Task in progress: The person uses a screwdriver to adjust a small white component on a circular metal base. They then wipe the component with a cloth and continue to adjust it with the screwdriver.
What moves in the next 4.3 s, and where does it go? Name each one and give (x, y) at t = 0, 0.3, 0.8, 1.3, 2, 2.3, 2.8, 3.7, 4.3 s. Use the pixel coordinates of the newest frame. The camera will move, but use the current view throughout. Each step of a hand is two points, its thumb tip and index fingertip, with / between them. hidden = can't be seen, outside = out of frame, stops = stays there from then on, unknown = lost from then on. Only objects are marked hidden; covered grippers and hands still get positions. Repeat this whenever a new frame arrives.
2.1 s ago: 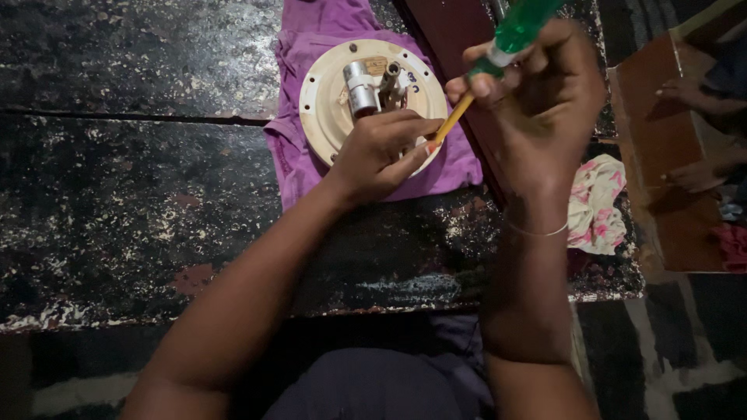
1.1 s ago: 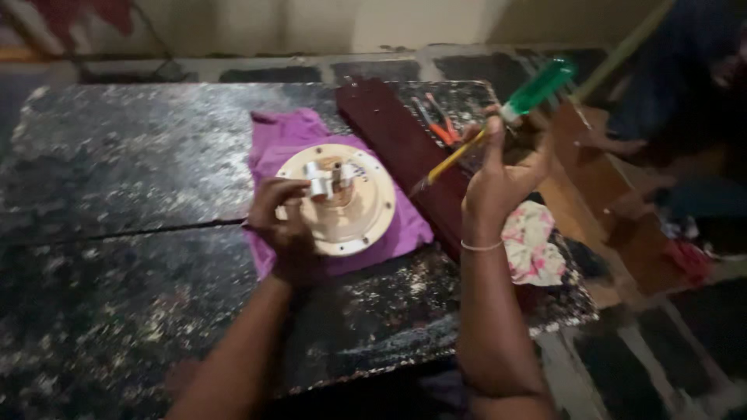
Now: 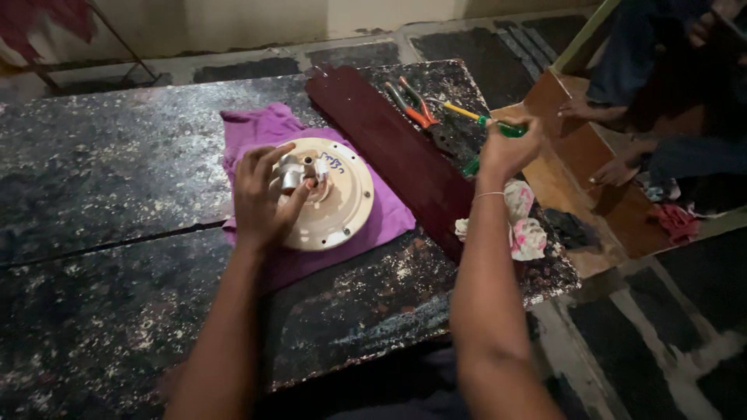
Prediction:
large screwdriver with yellow shaft and green handle: (481, 119) (456, 125) (449, 127) (470, 99) (407, 256) (393, 246) stops
left hand: (306, 185)/(288, 147) (287, 166)/(273, 147) (295, 184)/(292, 165) (300, 182)/(287, 171) (308, 186)/(304, 168) (311, 186)/(305, 169) stops
right hand: (490, 120)/(514, 124) (462, 135)/(474, 129) (463, 137)/(462, 129) (483, 111)/(488, 92) (423, 273)/(430, 250) (420, 269)/(412, 244) (412, 260)/(416, 239) (399, 265)/(405, 241) (397, 256)/(401, 239)

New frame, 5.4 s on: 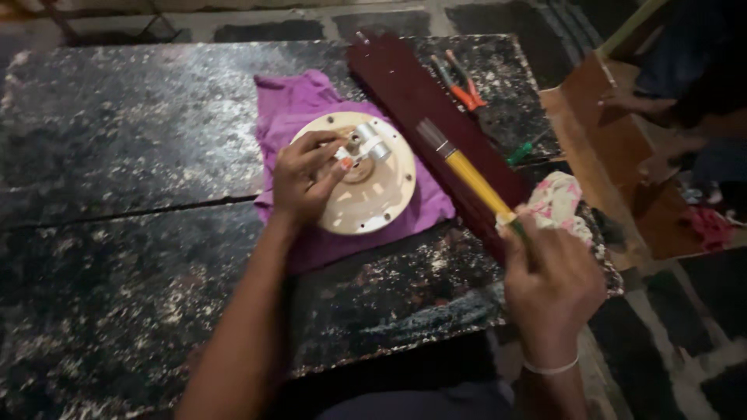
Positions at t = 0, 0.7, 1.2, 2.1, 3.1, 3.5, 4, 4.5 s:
large screwdriver with yellow shaft and green handle: (502, 212) (480, 125) stops
small green-handled screwdriver: (526, 148) hidden hidden (406, 134) (396, 170) (402, 175) (412, 172) (412, 172)
left hand: (345, 165)/(344, 143) (350, 157)/(348, 137) (350, 157)/(349, 136) (331, 152)/(329, 124) (335, 164)/(333, 141) (341, 166)/(339, 141) (348, 167)/(342, 145) (351, 168)/(340, 148)
right hand: (504, 229)/(519, 206) (483, 135)/(489, 121) (521, 141)/(526, 138) (409, 140)/(394, 122) (393, 170)/(385, 156) (393, 172)/(394, 160) (406, 174)/(410, 170) (406, 174)/(410, 170)

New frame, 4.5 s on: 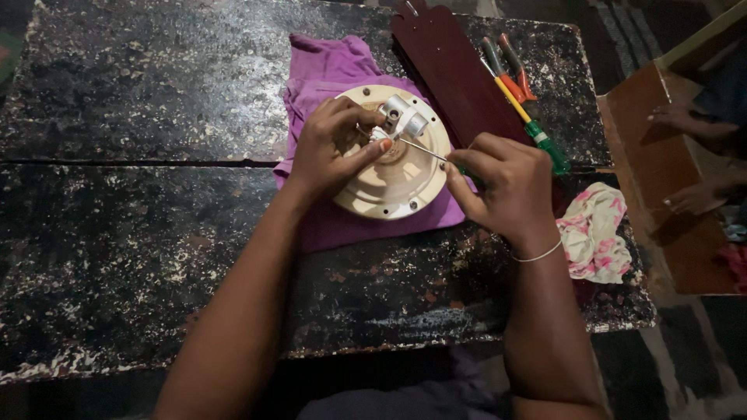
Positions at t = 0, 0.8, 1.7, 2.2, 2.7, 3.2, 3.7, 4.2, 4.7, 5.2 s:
right hand: (449, 164)/(453, 160) (453, 158)/(449, 144) (454, 162)/(447, 145) (440, 160)/(443, 154) (440, 159)/(438, 151) (445, 166)/(439, 153) (442, 160)/(442, 150) (444, 169)/(439, 151) (438, 166)/(442, 157) (453, 164)/(453, 149)

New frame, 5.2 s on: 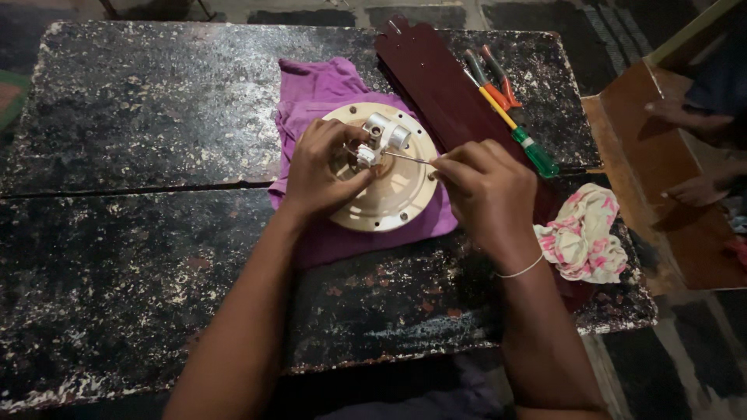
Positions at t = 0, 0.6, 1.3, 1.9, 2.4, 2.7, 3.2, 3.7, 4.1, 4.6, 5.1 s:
right hand: (436, 175)/(434, 161) (437, 168)/(440, 159) (438, 167)/(440, 154) (441, 167)/(444, 150) (441, 169)/(442, 154) (433, 171)/(446, 159) (436, 164)/(438, 151) (439, 168)/(440, 158) (441, 167)/(441, 146) (441, 173)/(439, 157) (448, 174)/(439, 152)

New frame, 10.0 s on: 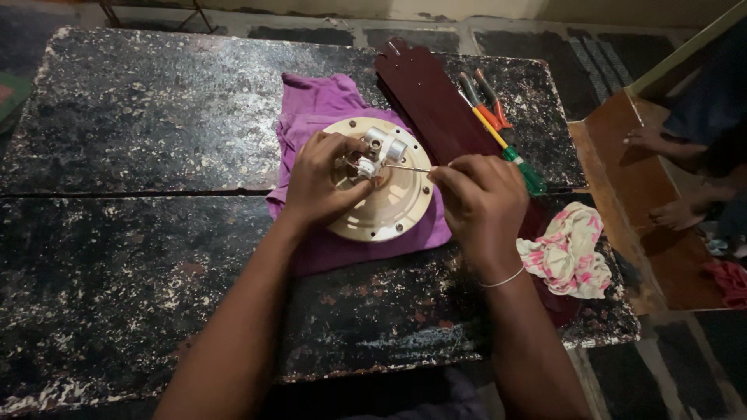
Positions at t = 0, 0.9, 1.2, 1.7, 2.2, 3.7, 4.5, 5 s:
small green-handled screwdriver: (437, 173) (439, 177) (447, 182) (445, 175) (437, 174) (438, 183) (426, 188) (419, 169)
right hand: (435, 181)/(438, 175) (436, 182)/(439, 175) (428, 188)/(445, 169) (443, 183)/(443, 171) (443, 177)/(433, 167) (429, 185)/(436, 184) (398, 178)/(399, 173) (384, 166)/(383, 171)

